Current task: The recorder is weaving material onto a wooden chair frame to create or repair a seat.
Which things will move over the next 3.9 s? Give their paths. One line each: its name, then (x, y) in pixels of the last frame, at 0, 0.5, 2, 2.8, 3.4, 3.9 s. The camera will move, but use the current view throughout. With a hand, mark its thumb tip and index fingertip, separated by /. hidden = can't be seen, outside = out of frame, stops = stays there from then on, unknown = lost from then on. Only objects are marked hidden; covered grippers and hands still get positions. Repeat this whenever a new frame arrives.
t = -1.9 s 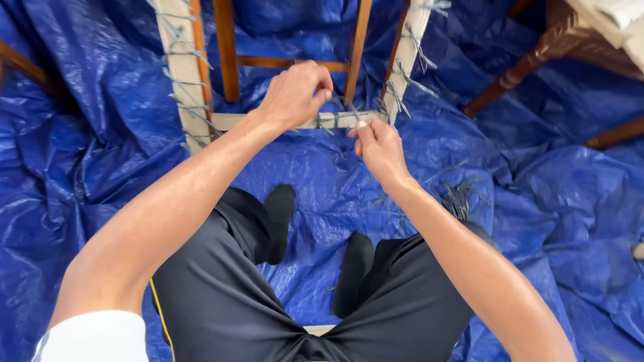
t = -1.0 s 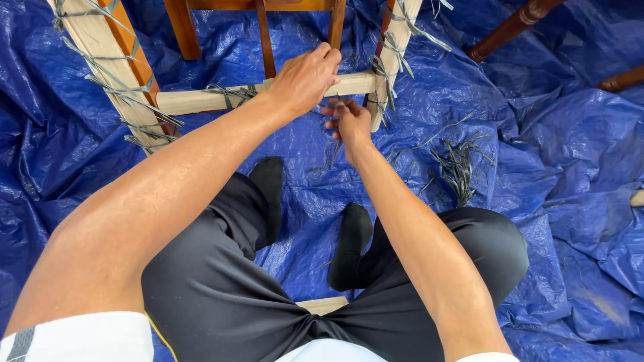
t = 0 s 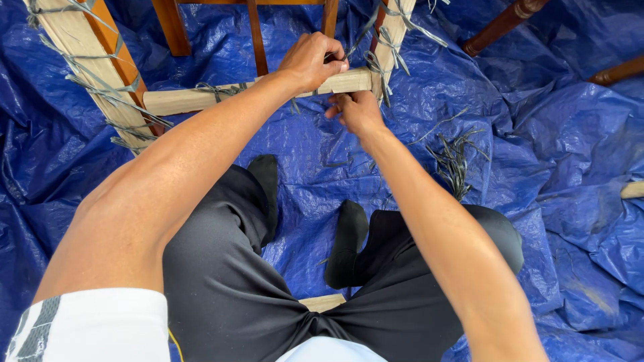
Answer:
grey plastic tying strip: (342, 62) (342, 48) (346, 53) (342, 59) (337, 71) (343, 60)
left hand: (347, 67)/(340, 64) (345, 59)/(339, 56) (346, 52)/(338, 50) (346, 53)/(336, 50) (346, 42)/(337, 40) (350, 52)/(343, 46)
right hand: (340, 95)/(333, 100) (364, 67)/(358, 82) (333, 95)/(339, 88) (338, 90)/(333, 104) (339, 102)/(341, 119) (345, 79)/(342, 94)

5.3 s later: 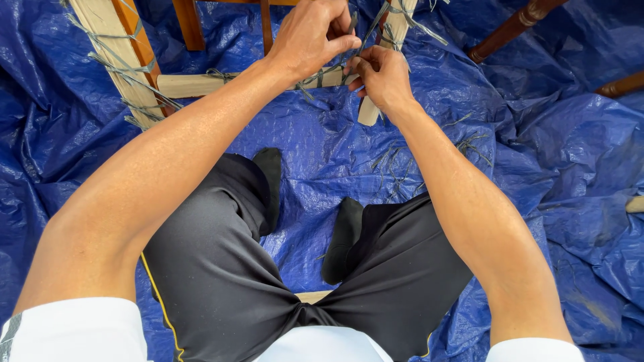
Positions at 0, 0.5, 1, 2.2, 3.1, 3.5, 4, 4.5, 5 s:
grey plastic tying strip: (354, 52) (367, 47) (358, 52) (348, 58) (347, 64) (346, 64) (341, 68) (341, 66) (358, 50)
left hand: (359, 43)/(343, 38) (372, 54)/(359, 48) (346, 70)/(352, 14) (325, 60)/(347, 41) (336, 52)/(351, 50) (341, 55)/(347, 55) (332, 31)/(331, 35) (337, 27)/(334, 28) (353, 62)/(355, 55)
right hand: (355, 59)/(351, 65) (349, 68)/(346, 73) (355, 53)/(349, 67) (349, 56)/(353, 65) (355, 62)/(360, 54) (351, 59)/(362, 55) (344, 90)/(353, 86) (343, 89)/(351, 86) (364, 41)/(367, 48)

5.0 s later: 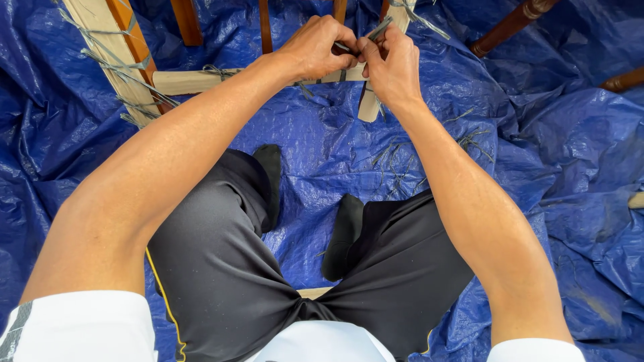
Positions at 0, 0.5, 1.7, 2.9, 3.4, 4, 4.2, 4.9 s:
grey plastic tying strip: (358, 48) (356, 49) (353, 45) (349, 61) (350, 60) (346, 67) stops
left hand: (353, 61)/(355, 53) (354, 49)/(350, 44) (360, 44)/(357, 28) (331, 41)/(342, 40) (336, 67)/(340, 64) (336, 64)/(340, 59) (335, 60)/(346, 57) (340, 66)/(337, 59)
right hand: (364, 39)/(367, 46) (345, 66)/(350, 65) (346, 65)/(343, 68) (348, 63)/(347, 67) (351, 71)/(353, 65) (353, 71)/(358, 58) (352, 69)/(358, 59) (353, 65)/(358, 63)

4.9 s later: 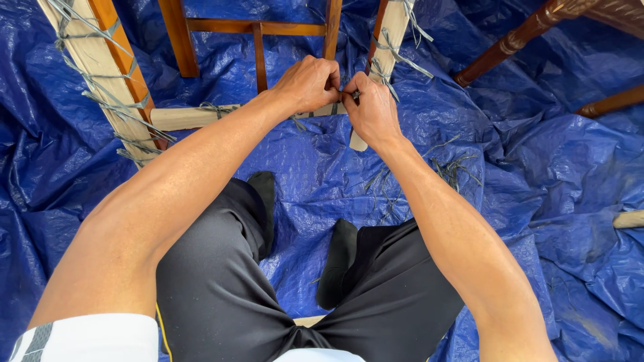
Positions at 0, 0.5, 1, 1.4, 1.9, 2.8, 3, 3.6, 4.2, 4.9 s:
grey plastic tying strip: (340, 96) (333, 102) (334, 103) (344, 116) stops
grey plastic tying strip: (441, 146) (441, 146) (441, 146) (441, 146) (441, 146) (441, 146) (441, 146) (441, 146) (426, 179) (329, 155)
left hand: (334, 96)/(331, 89) (322, 86)/(322, 84) (318, 78)/(320, 72) (308, 65)/(296, 61) (293, 55)/(278, 53) (225, 67)/(219, 65) (221, 73)/(216, 68) (271, 81)/(265, 78) (374, 108)/(377, 101) (268, 83)/(270, 78)
right hand: (346, 96)/(351, 93) (340, 118)/(345, 115) (338, 149)/(349, 147) (343, 154)/(350, 147) (443, 126)/(439, 126) (416, 231)/(415, 226) (413, 233)/(416, 225) (418, 199)/(422, 191) (430, 169)/(429, 167) (333, 163)/(337, 166)

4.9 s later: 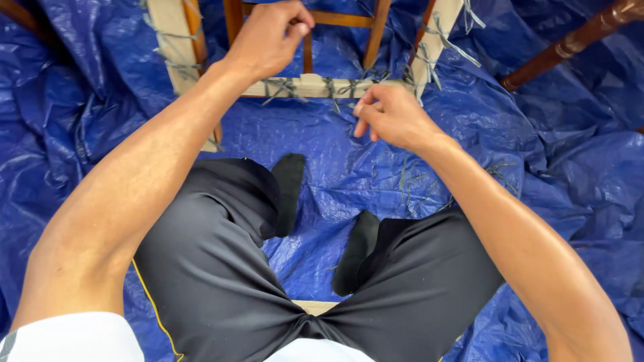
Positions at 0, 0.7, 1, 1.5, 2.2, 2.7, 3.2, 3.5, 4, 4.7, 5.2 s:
grey plastic tying strip: (354, 106) (260, 102) (255, 68) (259, 64) (241, 60) (247, 69) (249, 69) (254, 55) (252, 61) (231, 60) (235, 64)
left hand: (307, 28)/(309, 24) (231, 68)/(238, 67) (231, 94)/(235, 77) (245, 66)/(243, 70) (230, 58)/(231, 63) (227, 74)/(224, 75) (224, 70)/(225, 45) (233, 68)/(229, 56) (232, 63)/(222, 57) (215, 66)/(218, 65) (218, 63)/(215, 65)
right hand: (357, 109)/(360, 114) (260, 105)/(260, 107) (255, 91)/(252, 90) (252, 90)/(252, 91) (249, 95)/(248, 107) (237, 23)/(235, 36) (243, 53)/(249, 79) (236, 113)/(241, 105) (232, 97)/(234, 116) (223, 47)/(229, 71) (228, 74)/(225, 64)

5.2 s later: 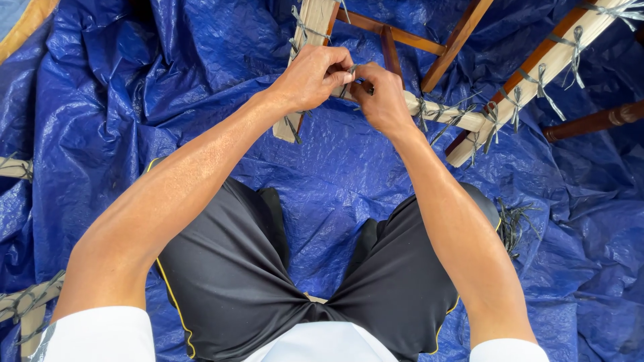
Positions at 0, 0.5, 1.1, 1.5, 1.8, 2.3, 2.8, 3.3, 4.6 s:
left hand: (352, 75)/(346, 76) (357, 78)/(352, 77) (354, 52)/(348, 52) (336, 84)/(348, 69) (337, 74)/(347, 71) (325, 91)/(327, 90) (322, 113)/(322, 114) (344, 98)/(334, 107) (344, 72)/(343, 69)
right hand: (350, 85)/(350, 75) (363, 69)/(359, 68) (348, 81)/(344, 83) (352, 86)/(352, 83) (355, 83)/(356, 78) (363, 64)/(364, 62) (378, 55)/(388, 53) (346, 101)/(347, 93) (354, 91)/(356, 84)

